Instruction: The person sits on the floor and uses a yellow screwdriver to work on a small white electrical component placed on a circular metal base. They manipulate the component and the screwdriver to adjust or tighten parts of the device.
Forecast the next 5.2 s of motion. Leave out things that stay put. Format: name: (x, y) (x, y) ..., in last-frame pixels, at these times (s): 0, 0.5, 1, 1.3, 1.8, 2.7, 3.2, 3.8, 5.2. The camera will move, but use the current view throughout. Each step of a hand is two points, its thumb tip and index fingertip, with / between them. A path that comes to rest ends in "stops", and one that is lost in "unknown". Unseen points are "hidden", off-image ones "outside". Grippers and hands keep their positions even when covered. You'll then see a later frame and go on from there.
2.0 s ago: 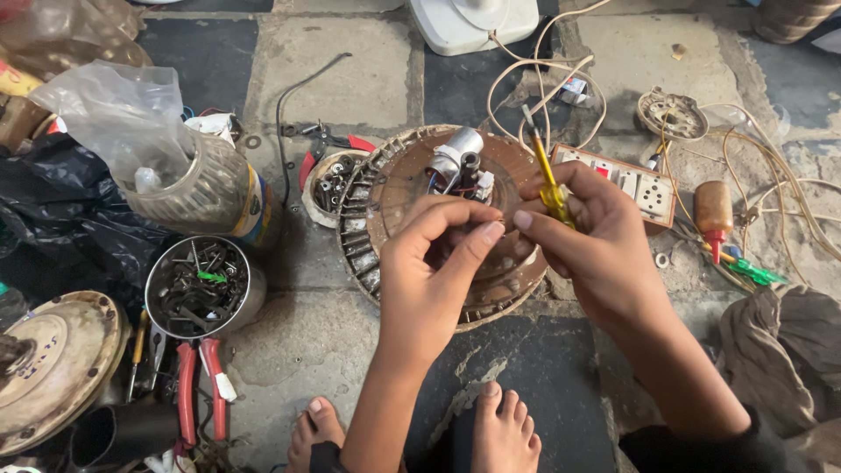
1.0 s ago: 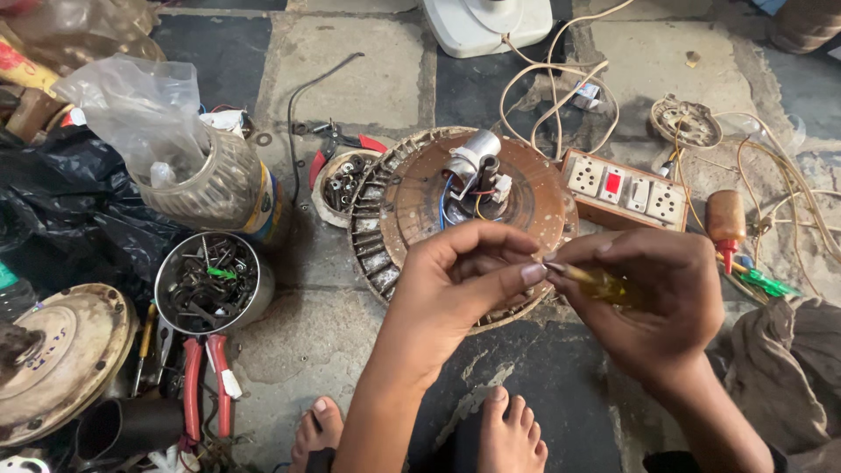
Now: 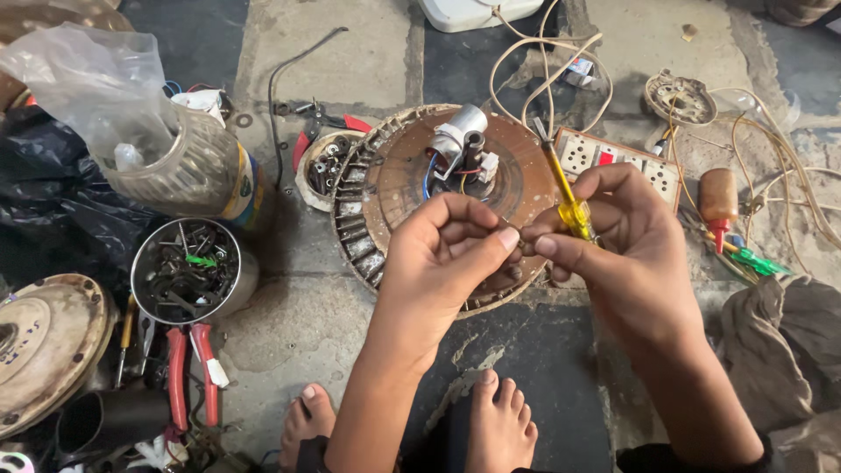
yellow screwdriver: (566, 197) (575, 189) (568, 187) (550, 195) (570, 186) (554, 197) (555, 196) (574, 219) (610, 204)
left hand: (502, 238)/(487, 224) (506, 229)/(467, 215) (522, 237)/(489, 213) (509, 239)/(478, 217) (478, 202)/(462, 186) (475, 186)/(467, 176) (485, 193)/(462, 187) (522, 247)/(500, 190) (500, 230)/(462, 193)
right hand: (550, 239)/(578, 193) (556, 229)/(585, 184) (550, 226)/(582, 180) (532, 229)/(573, 187) (555, 217)/(589, 188) (539, 226)/(571, 197) (542, 227)/(572, 200) (542, 258)/(591, 171) (535, 245)/(606, 151)

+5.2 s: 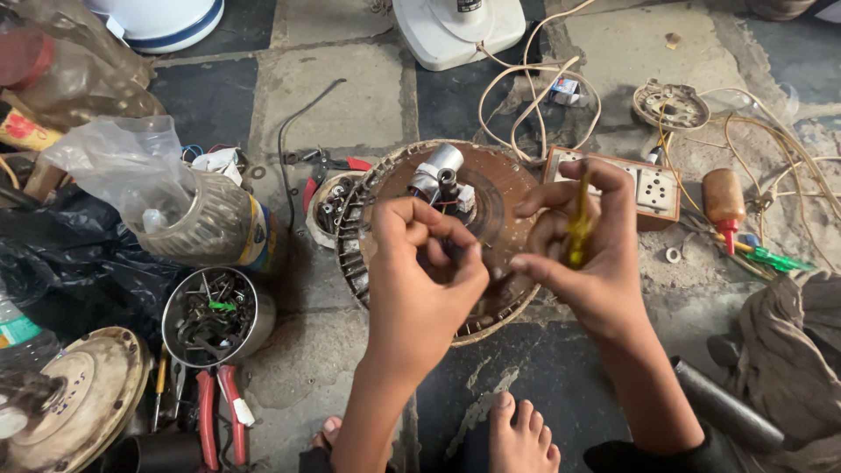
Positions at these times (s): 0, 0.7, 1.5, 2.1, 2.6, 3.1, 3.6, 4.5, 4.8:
yellow screwdriver: (580, 221) (599, 213) (584, 220) (573, 224) (510, 212) (509, 210) (507, 217) (549, 222) (526, 217)
left hand: (478, 255)/(438, 225) (465, 219)/(444, 208) (459, 207)/(427, 200) (452, 205)/(428, 200) (449, 206)/(425, 198) (453, 203)/(424, 197) (454, 203)/(435, 195) (461, 209)/(435, 199) (459, 207)/(427, 196)
right hand: (515, 265)/(569, 173) (541, 254)/(588, 180) (526, 260)/(569, 196) (520, 251)/(556, 202) (487, 225)/(514, 196) (489, 221)/(519, 196) (488, 230)/(512, 204) (522, 234)/(539, 220) (504, 230)/(521, 212)

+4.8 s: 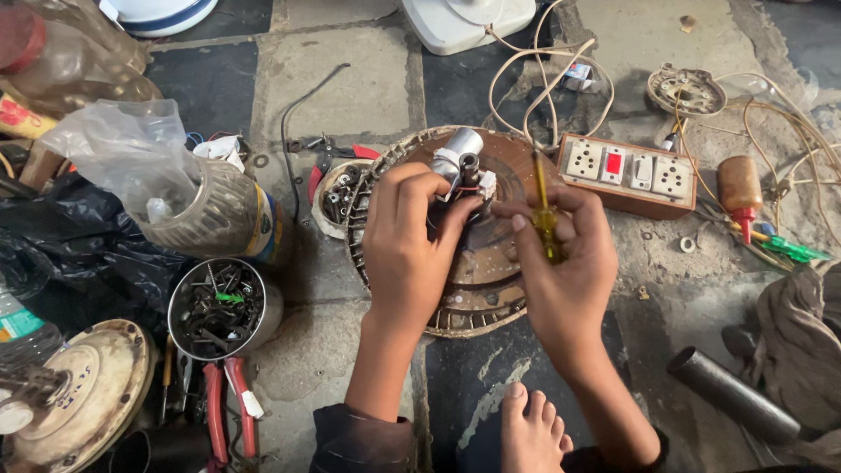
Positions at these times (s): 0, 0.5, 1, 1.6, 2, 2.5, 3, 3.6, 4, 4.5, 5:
yellow screwdriver: (543, 208) (524, 204) (525, 213) (522, 219) (524, 205) (523, 206) (531, 194) (535, 193) (532, 206) (521, 195) (503, 196)
right hand: (520, 221)/(538, 202) (507, 216)/(527, 188) (508, 228)/(538, 199) (509, 233)/(541, 204) (504, 227)/(532, 186) (503, 228)/(534, 185) (515, 223)/(538, 184) (518, 215)/(542, 182) (511, 228)/(546, 180) (498, 203)/(516, 168) (493, 206)/(510, 174)

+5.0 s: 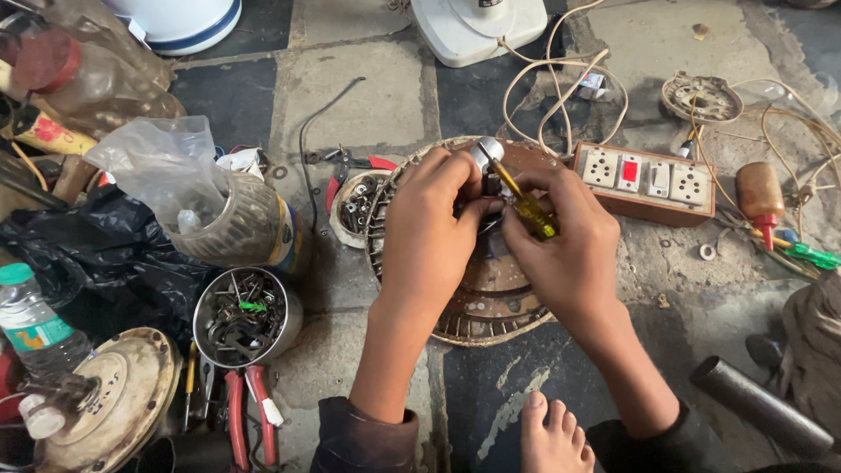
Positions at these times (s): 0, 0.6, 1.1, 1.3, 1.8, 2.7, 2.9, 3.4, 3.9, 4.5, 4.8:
yellow screwdriver: (520, 200) (693, 235) (598, 308) (578, 298) (570, 287) (559, 285) (568, 271) (569, 284) (568, 292) (635, 212) (623, 210)
round brown fan motor with capacitor and white connector: (484, 226) (496, 221) (513, 218) (513, 218) (518, 214) (519, 216) (523, 215) (526, 214) (505, 220) stops
left hand: (495, 200)/(467, 192) (499, 196)/(473, 158) (507, 196)/(512, 155) (507, 195)/(511, 160) (509, 197)/(509, 158) (518, 155)/(508, 150) (518, 155)/(508, 150) (517, 160)/(512, 154) (395, 168)/(413, 167) (505, 223)/(499, 198) (501, 216)/(497, 199)
right hand: (511, 210)/(527, 178) (660, 236)/(678, 229) (585, 317)/(588, 301) (568, 300)/(576, 284) (566, 292)/(564, 276) (574, 292)/(559, 275) (569, 280)/(567, 267) (562, 300)/(569, 280) (565, 298)/(577, 291) (606, 241)/(607, 231) (589, 238)/(590, 225)

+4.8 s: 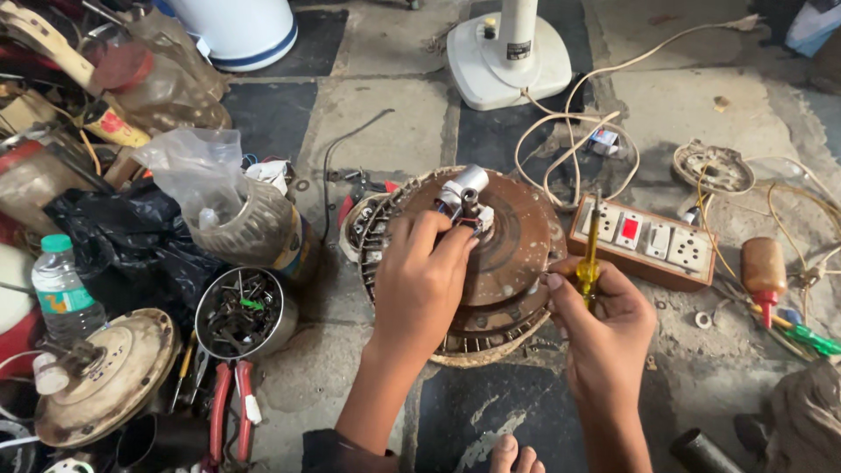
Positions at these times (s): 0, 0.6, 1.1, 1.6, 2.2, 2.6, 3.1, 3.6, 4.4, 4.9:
yellow screwdriver: (589, 258) (611, 263) (570, 254) (522, 218) (524, 201) (523, 201) (521, 207) (517, 228) (521, 218) (565, 272)
left hand: (470, 247)/(467, 231) (477, 239)/(466, 242) (480, 234)/(469, 236) (477, 238)/(476, 220) (468, 240)/(468, 226) (470, 235)/(466, 223) (471, 235)/(467, 221) (469, 237)/(465, 219) (473, 232)/(468, 216) (483, 226)/(470, 221)
right hand: (555, 279)/(558, 267) (576, 283)/(579, 271) (543, 273)/(548, 263) (505, 230)/(525, 209) (501, 219)/(552, 190) (500, 221)/(548, 192) (496, 226)/(548, 204) (500, 238)/(550, 224) (510, 233)/(546, 206) (551, 280)/(561, 256)

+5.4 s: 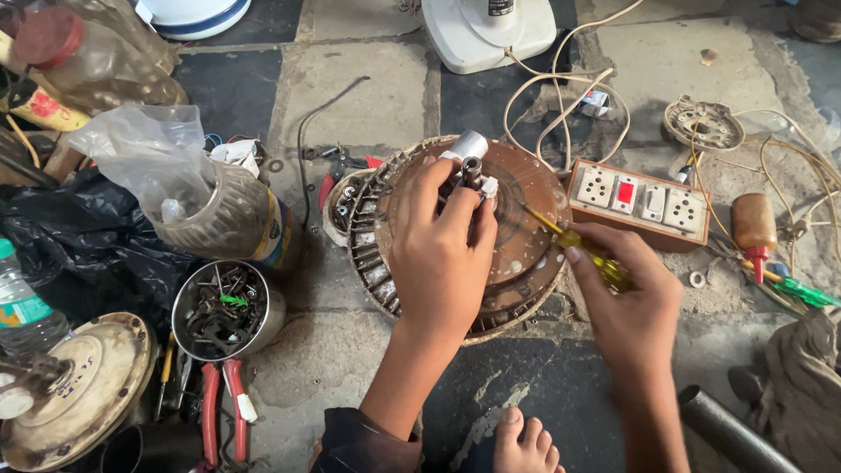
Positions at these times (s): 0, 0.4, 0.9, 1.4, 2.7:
yellow screwdriver: (573, 244) (593, 236) (649, 306) (618, 371) (618, 371)
round brown fan motor with capacitor and white connector: (476, 223) (479, 219) (487, 214) (502, 223) (439, 194)
left hand: (488, 202)/(474, 200) (491, 201)/(477, 198) (494, 198)/(479, 193) (498, 201)/(485, 195) (422, 185)/(412, 169)
right hand: (572, 254)/(579, 226) (573, 243)/(578, 235) (634, 304)/(644, 312) (571, 277)/(588, 250) (560, 254)/(541, 242)

